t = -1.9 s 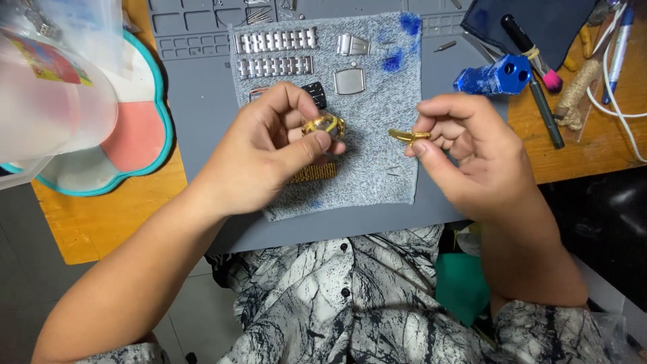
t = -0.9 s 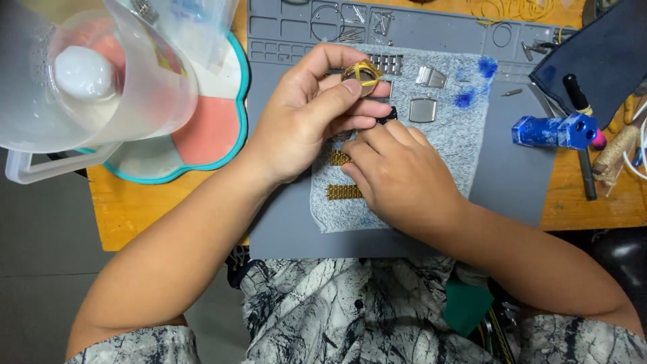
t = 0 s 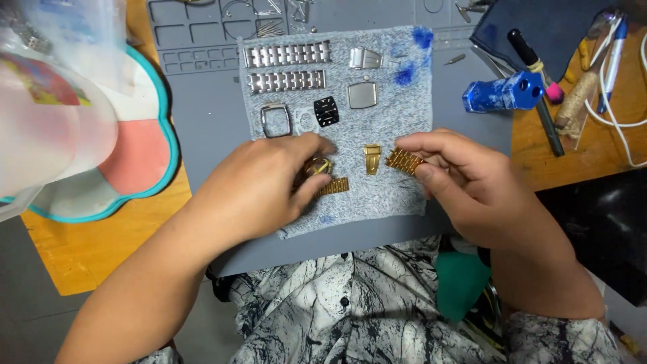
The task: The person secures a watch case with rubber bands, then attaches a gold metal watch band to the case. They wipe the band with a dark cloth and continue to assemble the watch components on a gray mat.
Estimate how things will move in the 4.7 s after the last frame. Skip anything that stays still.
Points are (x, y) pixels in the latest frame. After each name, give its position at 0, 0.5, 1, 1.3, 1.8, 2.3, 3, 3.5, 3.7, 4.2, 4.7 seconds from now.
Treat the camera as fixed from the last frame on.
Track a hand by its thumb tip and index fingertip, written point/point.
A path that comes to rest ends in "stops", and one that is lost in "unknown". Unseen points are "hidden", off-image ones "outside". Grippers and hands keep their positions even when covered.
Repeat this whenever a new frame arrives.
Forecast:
gold metal watch band: (406, 162) (411, 187) (378, 132) (370, 121) (365, 118) (358, 140) (339, 145) (329, 137) (324, 133) (311, 124) hidden
dark navy cloth: (536, 35) (536, 35) (536, 35) (536, 35) outside (429, 74) outside (333, 123) (339, 146) (542, 108) (322, 119)
black brush with pink tip: (535, 66) (535, 66) (535, 66) (535, 66) (539, 20) outside stops
left hand: (324, 179)/(327, 157) (409, 231)/(397, 165) (391, 126)/(414, 104) (385, 86)/(410, 89) (372, 59)/(415, 78) (318, 77)/(400, 83) (311, 108)/(372, 87) (243, 84)/(322, 76) (269, 89)/(338, 91) (246, 68)/(335, 62) (261, 87)/(307, 79)
right hand: (421, 172)/(400, 146) (428, 202)/(427, 185) (615, 103)/(609, 89) outside outside (466, 140)/(490, 169) (558, 48)/outside (340, 206)/(300, 160) (348, 225)/(311, 179) outside/(629, 175) (338, 216)/(298, 161)

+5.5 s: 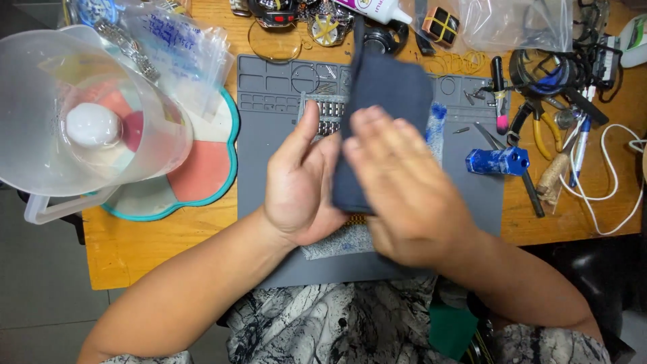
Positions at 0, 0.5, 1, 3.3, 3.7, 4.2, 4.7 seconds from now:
gold metal watch band: hidden (340, 124) (325, 167) (343, 188) (387, 205) (427, 171) (463, 141)
dark navy cloth: (384, 116) (426, 206) (524, 126) (574, 96) (567, 110) stops
left hand: (310, 103)/(381, 114) (321, 106)/(357, 81) (342, 122)/(368, 119) (344, 156)/(361, 93) (395, 184)/(379, 103) (415, 180)/(391, 101) (365, 206)/(359, 185)
right hand: (375, 192)/(365, 142) (485, 185)/(425, 167) (639, 122)/(617, 88) (472, 194)/(501, 151) (382, 213)/(382, 197) (387, 203)/(388, 190) (470, 127)/(451, 129)

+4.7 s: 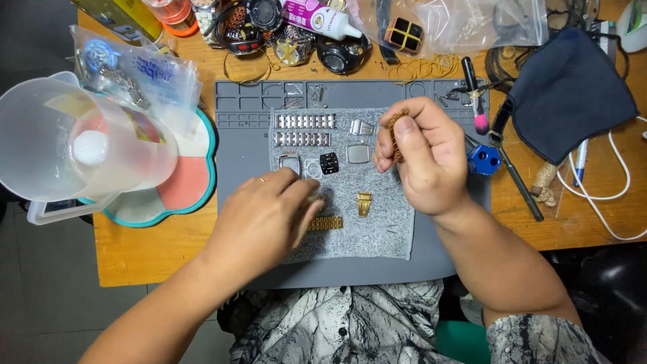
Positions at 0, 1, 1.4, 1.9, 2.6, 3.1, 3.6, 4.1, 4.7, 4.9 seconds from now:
gold watch case with rubber bands: hidden (332, 131) (322, 129) (322, 129) (322, 135) (321, 135) (317, 135) (319, 140) stops
gold metal watch band: (395, 136) (370, 145) (368, 157) (363, 158) (364, 165) (349, 168) (363, 150) (349, 160) (362, 160) (364, 161)
left hand: (320, 205)/(314, 185) (335, 145)/(340, 133) (327, 153)/(328, 115) (333, 158)/(335, 132) (335, 165)/(336, 139) (335, 168)/(332, 155) (314, 141)/(340, 134) (329, 157)/(341, 143) (335, 164)/(346, 140) (338, 162)/(348, 142)
right hand: (398, 123)/(384, 127) (366, 150)/(357, 152) (355, 160)/(349, 165) (352, 162)/(349, 168) (343, 175)/(349, 160) (351, 169)/(350, 164) (360, 156)/(353, 136) (355, 162)/(351, 150) (351, 159)/(344, 151) (349, 162)/(340, 152)

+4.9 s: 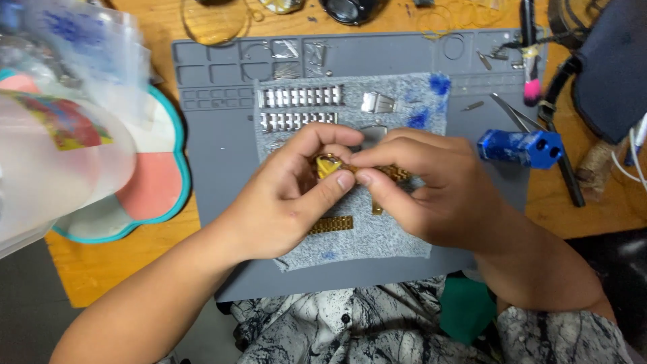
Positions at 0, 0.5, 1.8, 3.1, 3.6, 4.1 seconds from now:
gold watch case with rubber bands: (331, 167) (332, 177) (319, 183) (310, 184) (323, 188) (346, 216)
gold metal watch band: (386, 174) (358, 179) (338, 169) (342, 188) (352, 196) (372, 204)
left hand: (350, 176)/(362, 142) (347, 183)/(349, 141) (320, 177)/(333, 134) (332, 186)/(325, 153) (332, 199)/(342, 146) (340, 229)/(366, 189)
right hand: (364, 173)/(352, 161) (458, 160)/(447, 133) (358, 227)/(366, 221) (337, 208)/(335, 162) (346, 214)/(346, 176) (367, 222)/(363, 181)

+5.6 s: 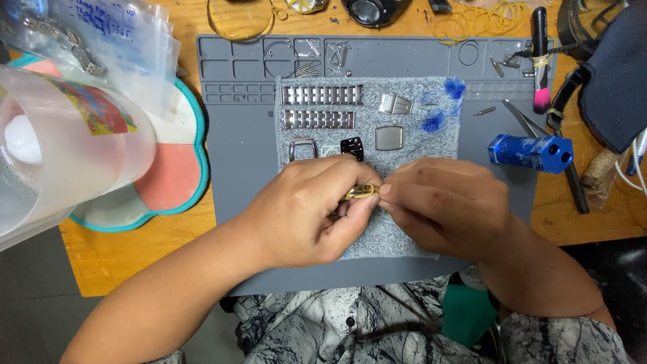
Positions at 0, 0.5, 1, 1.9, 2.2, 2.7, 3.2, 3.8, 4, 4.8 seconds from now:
gold watch case with rubber bands: (356, 193) (362, 204) (367, 210) (370, 202) (368, 195) (368, 191) (367, 191) (366, 190) (366, 190) (375, 194)
gold metal watch band: (377, 189) (415, 201) (421, 205) (409, 198) hidden hidden hidden hidden hidden hidden
small metal tool bit: (484, 111) (484, 111) (484, 111) (411, 195) (396, 192) (393, 187) (391, 187) (388, 187) (387, 186) (393, 189)
left hand: (370, 197)/(374, 190) (378, 208)/(380, 200) (380, 214)/(379, 203) (386, 205)/(387, 196) (384, 196)/(385, 189) (382, 191)/(383, 184) (382, 191)/(382, 184) (380, 188)/(382, 184) (381, 189)/(382, 184) (385, 197)/(386, 186)
right hand: (385, 204)/(386, 198) (395, 216)/(412, 184) (518, 119)/(505, 114) (422, 201)/(420, 187) (415, 195)/(406, 188) (414, 195)/(404, 183) (413, 196)/(404, 185) (409, 204)/(400, 186) (409, 202)/(398, 188) (414, 198)/(407, 193)

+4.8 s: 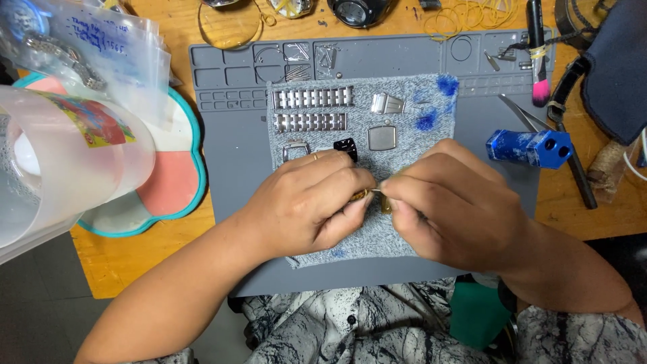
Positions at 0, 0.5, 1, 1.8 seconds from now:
gold watch case with rubber bands: (359, 195) (329, 163) (337, 162) (332, 168)
gold metal watch band: hidden (374, 161) (378, 165) (403, 183)
small metal tool bit: (377, 189) (476, 87) (479, 97) (479, 97)
left hand: (367, 197)/(370, 186) (350, 174)/(367, 163) (345, 160)/(374, 162) (351, 174)/(364, 181)
right hand: (396, 198)/(390, 193) (493, 89)/(485, 84) (374, 197)/(381, 128) (413, 201)/(391, 158)

